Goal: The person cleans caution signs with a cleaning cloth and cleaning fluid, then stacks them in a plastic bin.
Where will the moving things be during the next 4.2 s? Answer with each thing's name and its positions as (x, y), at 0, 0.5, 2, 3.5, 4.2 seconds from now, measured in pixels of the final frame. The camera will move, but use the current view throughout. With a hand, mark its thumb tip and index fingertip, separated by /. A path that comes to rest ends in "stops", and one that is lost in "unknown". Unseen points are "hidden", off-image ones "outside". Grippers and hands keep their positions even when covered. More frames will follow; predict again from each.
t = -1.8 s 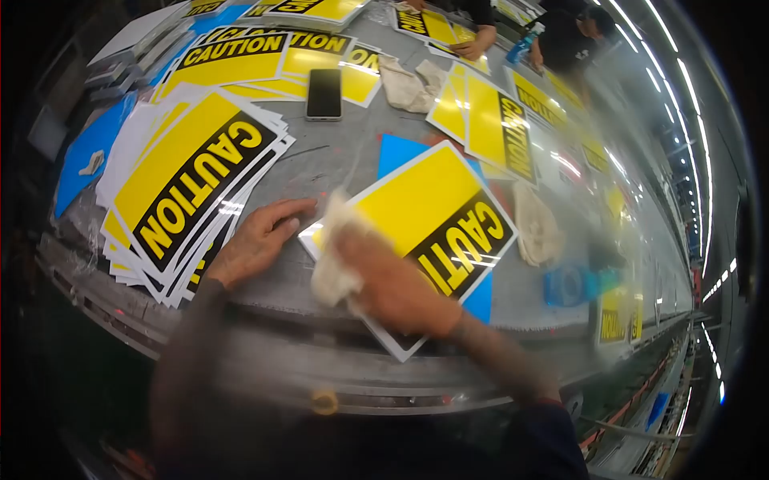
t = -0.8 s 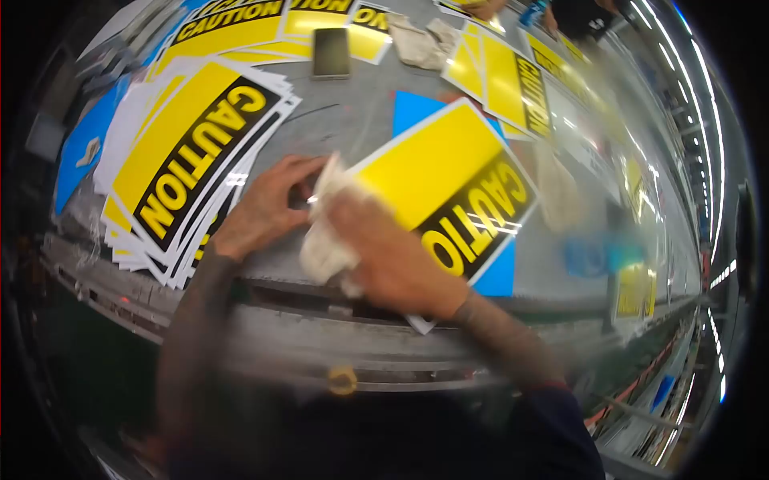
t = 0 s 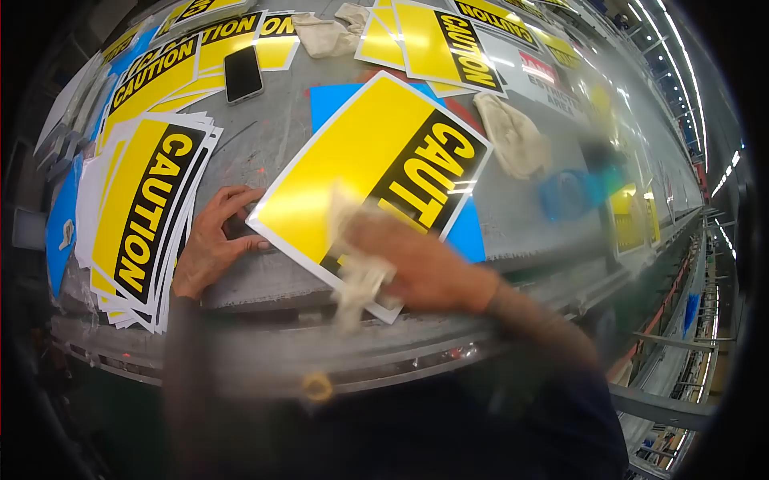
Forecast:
white cleaning cloth: (358, 264) (368, 265) (265, 224) (506, 203) (509, 201)
yellow caution sign: (373, 186) (379, 180) (387, 176) (404, 196) (408, 192)
left hand: (269, 253)/(262, 193) (265, 253)/(262, 195) (252, 239)/(248, 189) (392, 313)/(440, 268) (384, 327)/(439, 283)
right hand: (375, 284)/(346, 235) (390, 305)/(366, 252) (289, 258)/(276, 204) (525, 196)/(514, 183) (525, 194)/(515, 178)

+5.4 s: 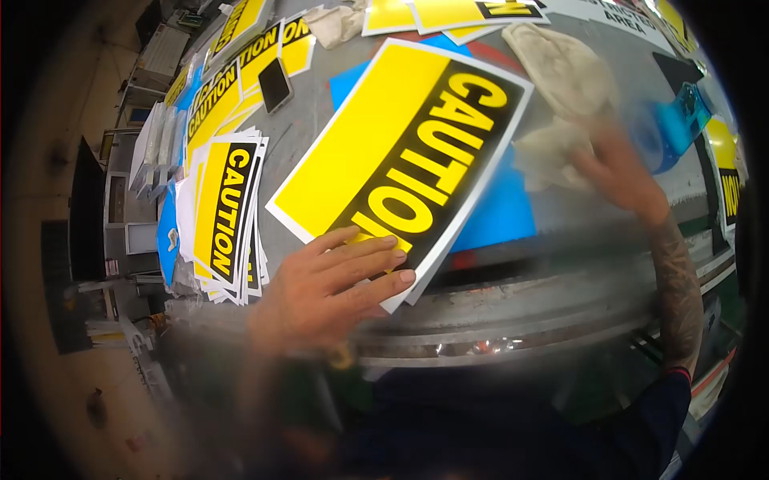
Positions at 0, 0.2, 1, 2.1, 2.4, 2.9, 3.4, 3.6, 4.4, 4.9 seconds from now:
white cleaning cloth: (550, 156) (552, 156) (561, 144) (300, 178) (300, 188) (295, 191) (304, 207) (295, 233) (381, 69) (428, 339)
yellow caution sign: (402, 162) (408, 128) (428, 100) (349, 95) (346, 96) (367, 119) (363, 116) (359, 138) (392, 161) (355, 172)
yellow caution sign: hidden hidden hidden hidden hidden (229, 246) (238, 259) stops
left hand: (383, 315)/(407, 277) (382, 270)/(363, 238) (307, 161)/(303, 144) (216, 203)/(211, 142) (217, 205)/(212, 145) (217, 227)/(207, 155) (241, 206)/(233, 172) (252, 202)/(270, 176) (295, 197)/(297, 182) (236, 212)/(243, 186)
right hand: (567, 141)/(557, 132) (568, 146)/(558, 131) (584, 121)/(568, 114) (283, 229)/(281, 119) (274, 236)/(283, 122) (253, 222)/(275, 134) (277, 215)/(285, 176) (280, 247)/(280, 205) (388, 116)/(367, 93) (436, 291)/(417, 276)

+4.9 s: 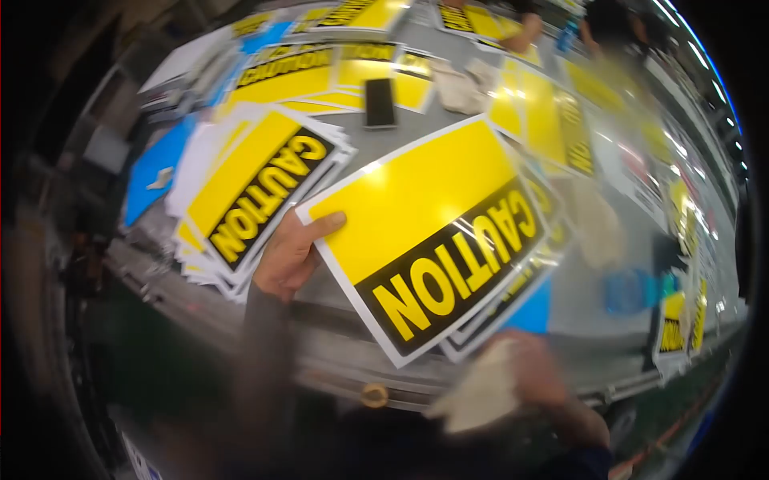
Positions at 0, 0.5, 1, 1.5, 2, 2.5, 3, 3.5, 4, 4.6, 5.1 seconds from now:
white cleaning cloth: (481, 390) (571, 328) (498, 259) (503, 252) (492, 256) (444, 288) (505, 211) (541, 195) (417, 201) (539, 237) (568, 211)
yellow caution sign: (423, 230) (249, 178) (252, 186) (252, 186) (252, 186) (252, 186) (252, 186) (252, 186) (252, 186) (252, 186) hidden
yellow caution sign: (499, 302) (499, 302) (468, 245) (468, 249) (462, 249) (480, 243) (475, 226) (464, 202) (487, 203) (471, 208) (210, 165)
left hand: (337, 217)/(339, 190) (177, 200)/(168, 191) (367, 243)/(352, 211) (380, 230)/(384, 196) (374, 218)/(364, 188) (403, 240)/(401, 224) (406, 242)/(405, 232) (404, 248)/(397, 243) (409, 261)/(402, 248) (400, 265)/(393, 246) (192, 233)/(199, 228)
right hand: (498, 356)/(483, 342) (591, 304)/(578, 297) (491, 294)/(486, 259) (486, 290)/(479, 254) (485, 294)/(477, 259) (441, 329)/(422, 288) (492, 243)/(493, 207) (522, 231)/(524, 195) (409, 253)/(393, 213) (522, 273)/(521, 231) (290, 182)/(317, 139)

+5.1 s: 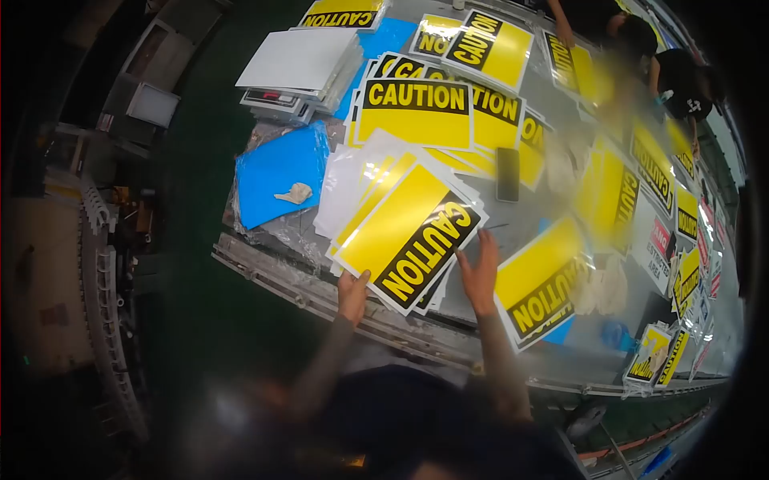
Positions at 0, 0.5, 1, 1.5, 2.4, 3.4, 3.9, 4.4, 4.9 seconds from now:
stack of yellow caution signs: (399, 230) (402, 239) (407, 237) (406, 240) (441, 233) (415, 235) (416, 235) (416, 232) (293, 228)
left hand: (367, 268)/(365, 259) (340, 264)/(323, 247) (365, 212)/(348, 194) (367, 226)/(360, 204) (374, 226)/(406, 200) (266, 199)/(283, 178) (316, 195)/(359, 201) (318, 220)/(336, 203) (188, 200)/(203, 202)
right hand: (459, 254)/(481, 230) (436, 206)/(461, 180) (451, 215)/(464, 204) (455, 222)/(462, 212) (484, 243)/(484, 226) (471, 239)/(483, 209) (467, 232)/(473, 229) (467, 235)/(468, 230) (287, 251)/(299, 201)

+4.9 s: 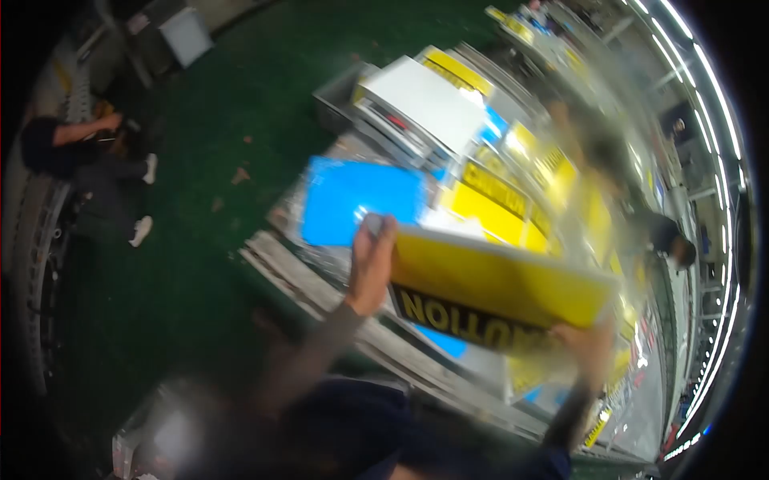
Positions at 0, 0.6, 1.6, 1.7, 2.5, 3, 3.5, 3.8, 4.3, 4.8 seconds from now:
stack of yellow caution signs: (487, 294) (211, 176) (326, 52) (336, 62) (368, 98) stops
left hand: (388, 218)/(393, 226) (145, 103)/(169, 100) (231, 63)/(234, 66) (211, 79)/(212, 81) (261, 108)/(258, 116) (204, 115)/(207, 128) (231, 80)/(230, 85) (304, 40)/(311, 36) (368, 82)/(390, 79) (368, 83)/(389, 80)
right hand: (547, 323)/(570, 297) (197, 163)/(225, 160) (323, 34)/(328, 35) (338, 46)/(341, 47) (363, 81)/(371, 75) (257, 171)/(254, 183) (313, 148)/(309, 151) (336, 97)/(331, 95) (363, 123)/(357, 125) (373, 111)/(366, 118)

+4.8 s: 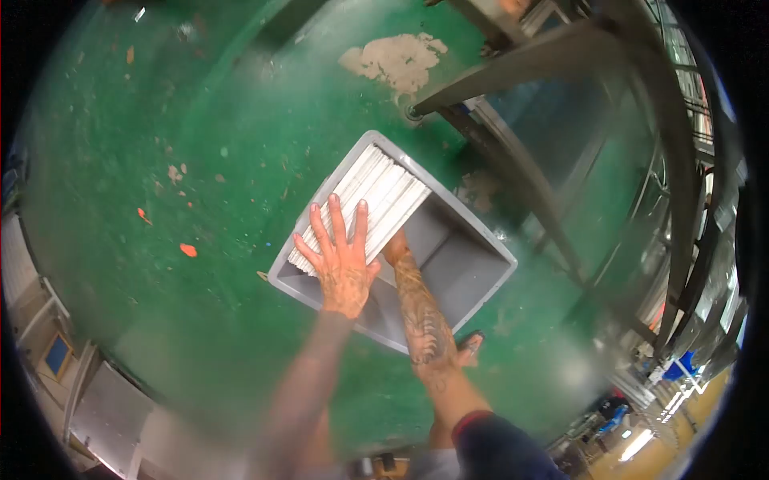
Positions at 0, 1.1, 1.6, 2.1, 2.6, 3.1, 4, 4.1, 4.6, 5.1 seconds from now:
black office chair: hidden (704, 219) (704, 219) (704, 219) (704, 219) hidden hidden hidden (705, 240) (709, 238)
left hand: (371, 262)/(364, 202) (636, 376)/(632, 368) (648, 348)/(639, 348) (689, 301)/(682, 300) (689, 288)/(683, 288) (696, 254)/(690, 257) (692, 240)/(687, 241) (693, 239)/(687, 241) (699, 235)/(692, 240) (703, 236)/(698, 238)
right hand: (398, 207)/(393, 212) (582, 430)/(574, 426) (645, 390)/(640, 389) (707, 274)/(710, 267) (698, 257)/(696, 251) (699, 174)/(693, 167) (666, 186)/(659, 179) (667, 185)/(660, 177) (676, 184)/(670, 178) (680, 181)/(675, 177)

